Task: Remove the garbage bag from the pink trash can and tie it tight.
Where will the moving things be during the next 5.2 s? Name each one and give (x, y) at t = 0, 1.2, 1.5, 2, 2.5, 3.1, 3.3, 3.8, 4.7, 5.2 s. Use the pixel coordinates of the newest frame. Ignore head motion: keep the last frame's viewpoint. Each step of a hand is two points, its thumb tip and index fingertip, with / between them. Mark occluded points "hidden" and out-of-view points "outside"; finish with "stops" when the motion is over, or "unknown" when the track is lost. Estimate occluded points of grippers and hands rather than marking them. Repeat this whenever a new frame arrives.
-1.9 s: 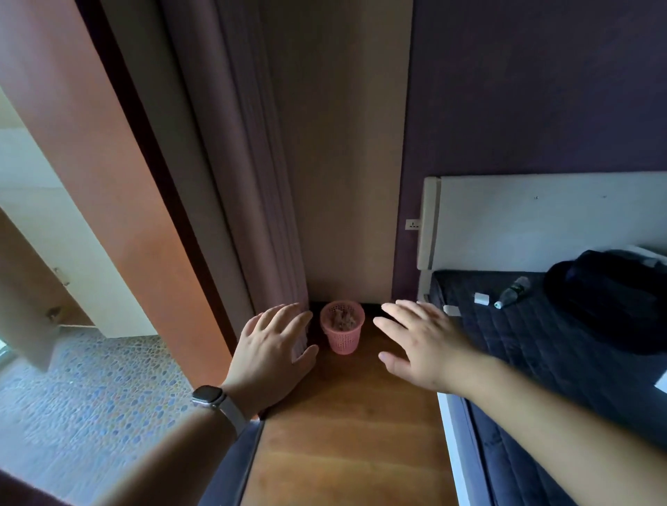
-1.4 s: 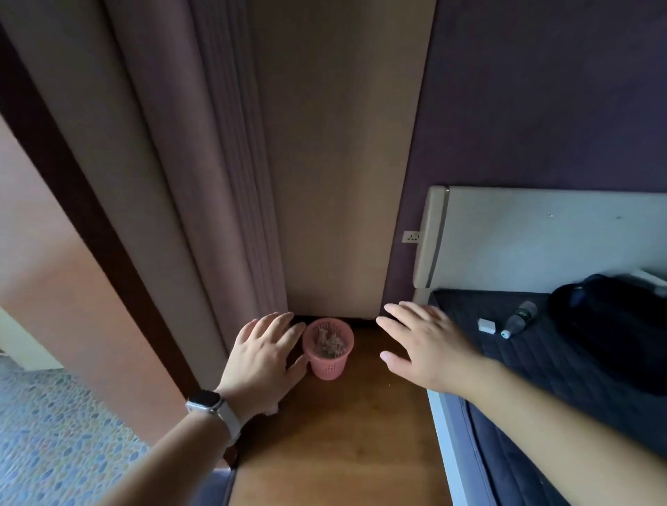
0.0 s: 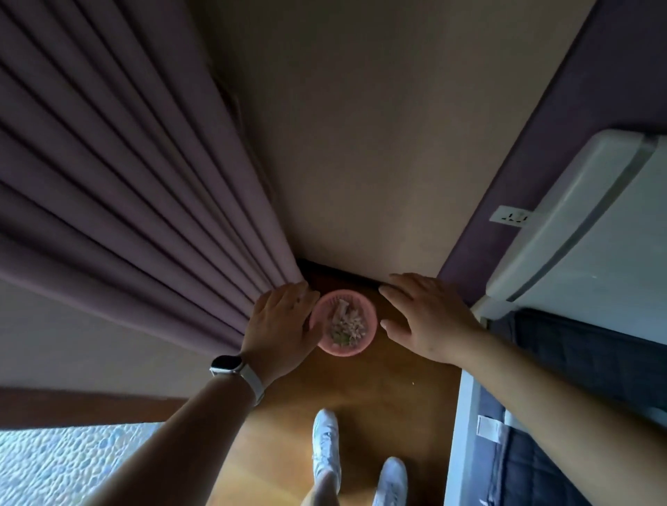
translucent plastic garbage bag with scraps: (346, 323) (346, 323) (346, 328) (343, 331) (350, 340) stops
left hand: (320, 327)/(314, 299) (311, 336)/(314, 335) (317, 334)/(320, 333) (309, 332)/(311, 337) (317, 341)/(318, 345) (319, 343)/(316, 349) (321, 344)/(318, 343) (318, 335)/(319, 336) (319, 325)/(315, 333) (323, 326)/(317, 327)
right hand: (384, 323)/(386, 293) (374, 317)/(373, 319) (376, 319)/(370, 322) (374, 322)/(371, 321) (374, 326)/(371, 326) (378, 335)/(379, 337) (379, 335)/(378, 337) (380, 321)/(377, 330) (374, 322)/(371, 328) (372, 326)/(373, 326)

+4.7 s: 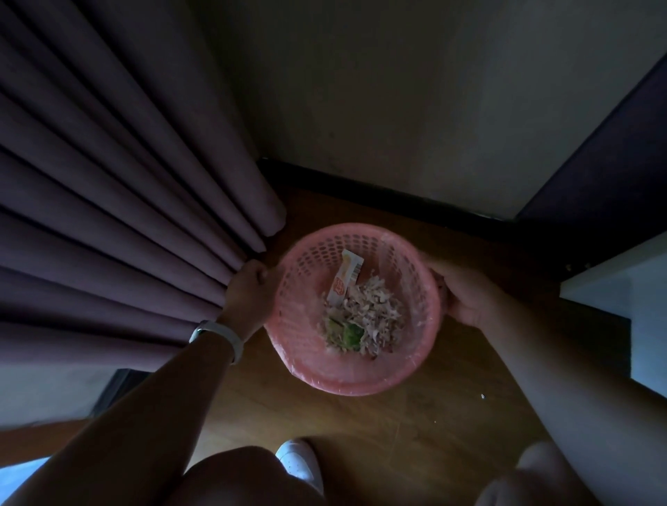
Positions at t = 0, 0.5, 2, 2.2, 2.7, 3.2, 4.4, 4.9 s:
translucent plastic garbage bag with scraps: (355, 312) (355, 312) (355, 314) (356, 313) (354, 311) (353, 312) (346, 306) (283, 175)
left hand: (277, 263)/(269, 281) (286, 266)/(273, 267) (309, 246)/(300, 249) (316, 227)/(303, 220) (328, 242)/(331, 236) (291, 272)/(286, 249) (271, 234)/(267, 236) (67, 65)/(98, 73)
right hand: (414, 257)/(404, 273) (408, 267)/(412, 266) (393, 249)/(397, 250) (401, 235)/(415, 245) (402, 244)/(401, 256) (408, 271)/(417, 263) (410, 249)/(418, 258) (502, 72)/(522, 71)

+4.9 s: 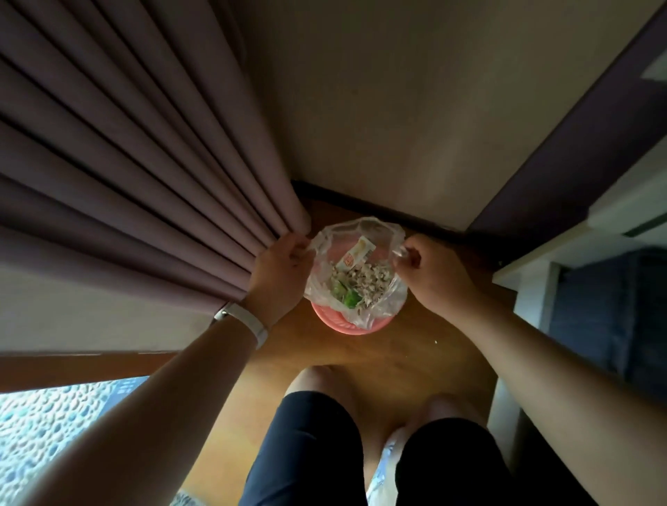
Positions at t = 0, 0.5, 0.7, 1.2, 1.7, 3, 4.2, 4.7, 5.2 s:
translucent plastic garbage bag with scraps: (356, 274) (402, 332) hidden hidden hidden hidden hidden hidden hidden
right hand: (394, 256)/(396, 260) (506, 118)/(499, 111) unknown

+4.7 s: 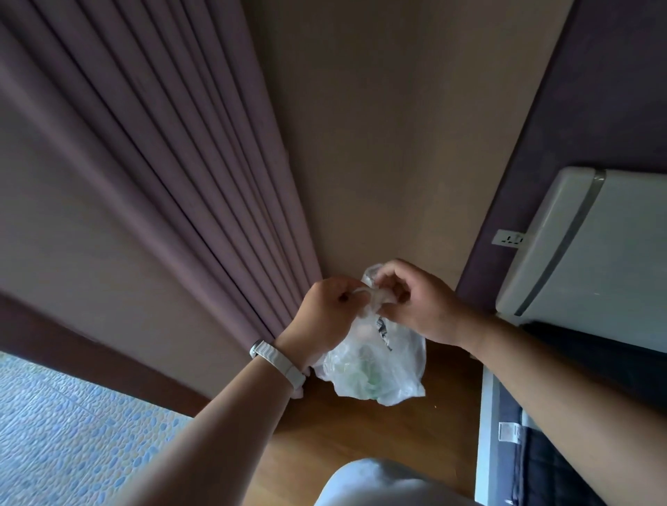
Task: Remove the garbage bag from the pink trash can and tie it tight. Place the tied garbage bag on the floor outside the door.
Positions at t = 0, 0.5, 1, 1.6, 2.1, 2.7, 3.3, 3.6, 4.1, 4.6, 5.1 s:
translucent plastic garbage bag with scraps: (372, 349) (370, 346) (362, 355) (358, 303) (343, 339) (318, 322) (284, 341) (278, 334) (237, 407) outside hidden
left hand: (362, 293)/(373, 305) (350, 286)/(364, 277) (349, 288)/(352, 293) (289, 291)/(294, 294) (327, 266)/(329, 262) (297, 269)/(291, 256) (272, 278)/(269, 271) (256, 275)/(251, 267) (169, 377)/(162, 369) outside unknown
right hand: (371, 309)/(374, 291) (373, 286)/(374, 289) (363, 289)/(371, 297) (419, 260)/(417, 268) (345, 262)/(347, 268) (315, 277)/(320, 265) (290, 321)/(290, 282) (282, 312)/(275, 286) (225, 391)/(200, 346) outside unknown

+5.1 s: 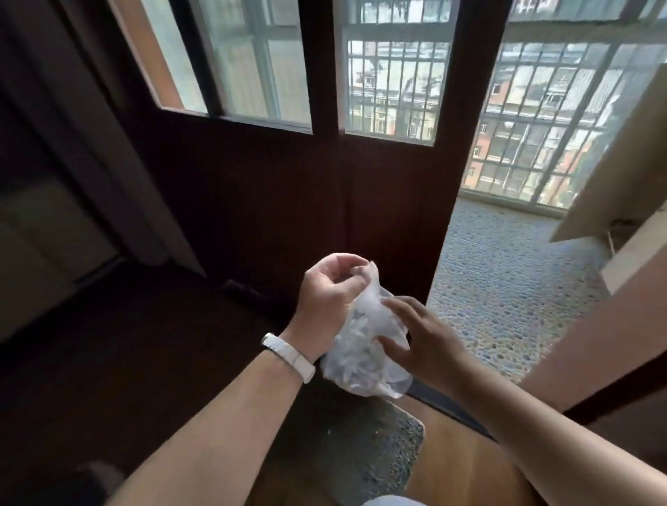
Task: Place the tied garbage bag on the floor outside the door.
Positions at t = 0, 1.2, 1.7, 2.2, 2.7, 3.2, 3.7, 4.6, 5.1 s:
translucent plastic garbage bag with scraps: (363, 346) (175, 244) (61, 250) outside outside outside outside outside hidden
left hand: (368, 271)/(368, 267) (136, 202)/(136, 194) (18, 218)/(11, 212) outside outside outside outside outside unknown
right hand: (376, 344)/(379, 302) (178, 242)/(164, 226) (72, 247)/(56, 233) outside outside outside outside outside unknown

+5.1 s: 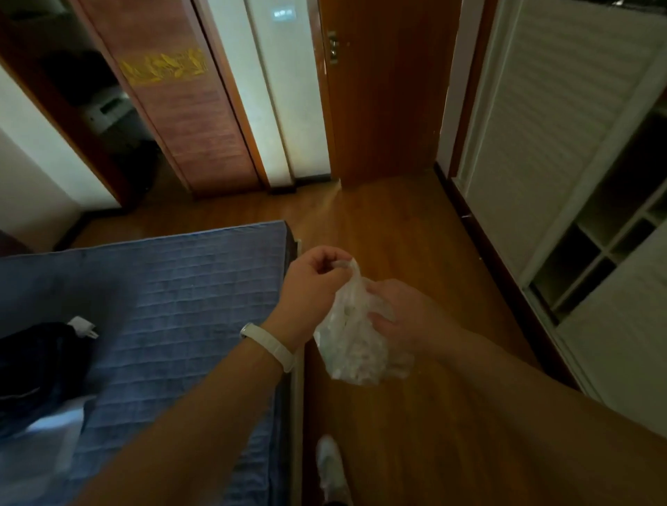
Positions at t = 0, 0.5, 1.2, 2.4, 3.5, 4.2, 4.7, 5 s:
translucent plastic garbage bag with scraps: (354, 332) (304, 221) (331, 154) (296, 102) (296, 80) (292, 83) (300, 114) (306, 140)
left hand: (347, 270)/(352, 260) (303, 179)/(304, 170) (326, 125)/(328, 118) (294, 81)/(295, 79) (293, 65)/(294, 61) (290, 71)/(290, 69) (297, 106)/(298, 104) (304, 134)/(305, 131)
right hand: (366, 308)/(362, 280) (316, 210)/(320, 193) (338, 153)/(339, 144) (304, 103)/(304, 97) (301, 81)/(300, 80) (297, 86)/(297, 84) (304, 117)/(303, 115) (310, 143)/(310, 142)

